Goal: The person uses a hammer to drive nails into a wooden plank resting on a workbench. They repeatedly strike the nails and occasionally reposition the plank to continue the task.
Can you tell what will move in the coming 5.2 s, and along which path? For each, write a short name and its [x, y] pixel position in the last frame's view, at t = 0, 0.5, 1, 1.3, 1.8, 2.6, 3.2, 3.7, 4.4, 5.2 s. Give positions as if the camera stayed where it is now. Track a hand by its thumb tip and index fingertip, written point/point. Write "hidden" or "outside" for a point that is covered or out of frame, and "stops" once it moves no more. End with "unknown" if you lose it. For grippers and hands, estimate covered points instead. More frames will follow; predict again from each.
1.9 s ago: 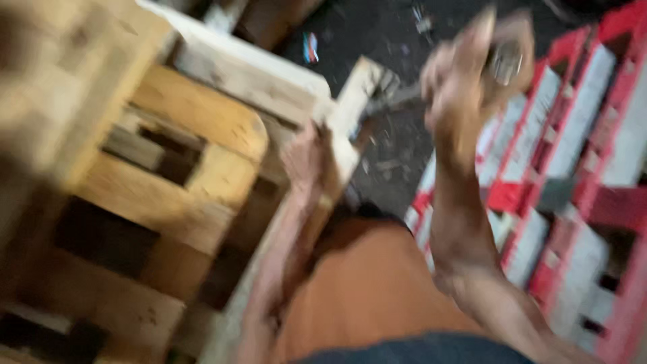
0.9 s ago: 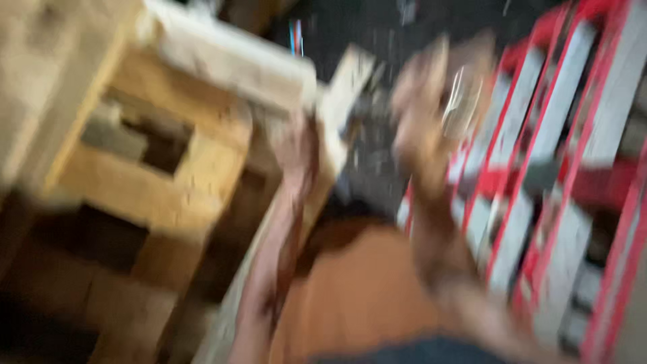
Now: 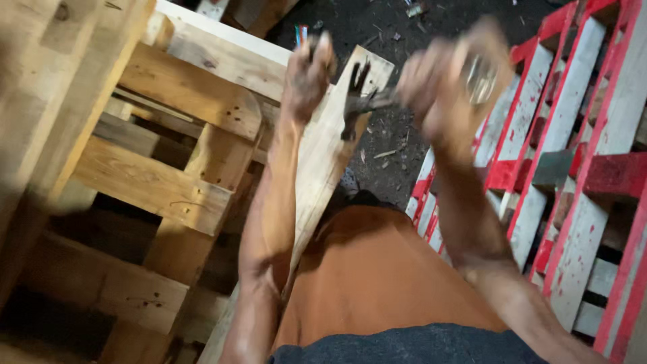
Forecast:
claw hammer: [399, 95] [400, 89] [401, 85] [364, 44] [352, 146] [339, 122] [329, 103] [333, 178] [251, 111] [197, 99]
pale wooden plank with dark knot: [258, 268] [245, 252] [265, 244] [243, 214] [277, 248] [254, 256] [259, 241] [241, 307] stops
bunch of bent nails: hidden [320, 103] hidden hidden hidden [318, 114] hidden hidden [242, 202] [90, 268]
left hand: [325, 39]/[330, 58] [330, 90]/[320, 105] [338, 100]/[329, 104] [330, 88]/[317, 97] [345, 56]/[344, 79] [323, 92]/[321, 107] [336, 103]/[329, 109] [346, 47]/[348, 73] [243, 186]/[260, 187] [98, 267]/[85, 276]

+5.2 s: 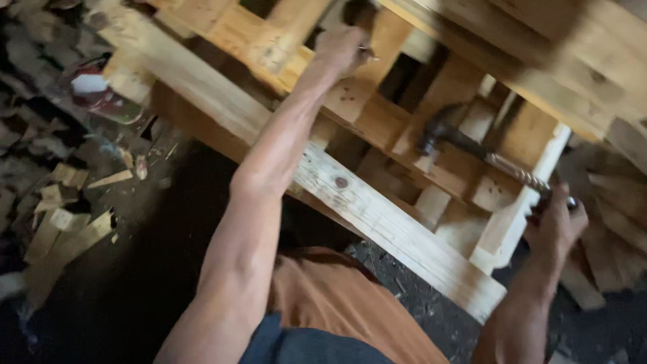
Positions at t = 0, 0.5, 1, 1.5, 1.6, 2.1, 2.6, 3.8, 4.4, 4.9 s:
claw hammer: [490, 158] [470, 165] hidden hidden hidden [440, 126] [440, 126] hidden [486, 136] [486, 161]
pale wooden plank with dark knot: [298, 162] [298, 162] [298, 162] [306, 150] [317, 161] [307, 153] [206, 18] hidden hidden hidden
bunch of bent nails: [368, 53] [315, 68] [98, 109] hidden hidden hidden hidden hidden hidden hidden
left hand: [368, 58]/[362, 48] [316, 70]/[322, 87] [113, 106]/[116, 110] outside [139, 38]/[105, 10] [243, 141]/[264, 101] [149, 3]/outside outside outside outside
right hand: [572, 176]/[566, 183] [450, 144]/[450, 145] [183, 134]/[184, 130] [224, 110]/[230, 97] [252, 113]/[257, 99] [331, 166]/[338, 145] [246, 64]/[261, 74] [91, 8]/[90, 0] [468, 151]/[489, 140] [462, 176]/[479, 175]

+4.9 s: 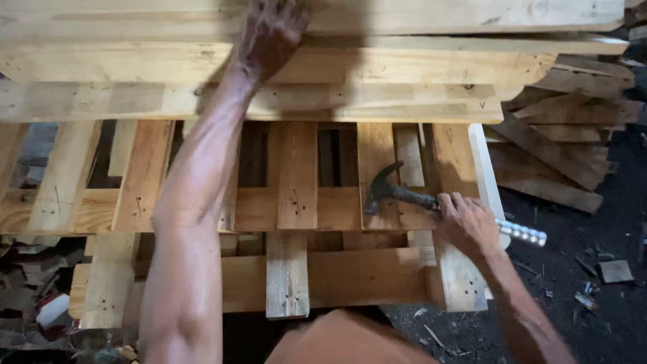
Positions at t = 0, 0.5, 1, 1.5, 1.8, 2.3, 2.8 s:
claw hammer: [445, 206] [396, 266] [355, 318] outside outside outside outside
pale wooden plank with protruding nails: [303, 18] [297, 130] [292, 223] [265, 285] [284, 286] [312, 290] [319, 294]
right hand: [434, 218]/[446, 209] [396, 269]/[406, 264] [357, 319]/[363, 321] [373, 363]/outside outside outside outside

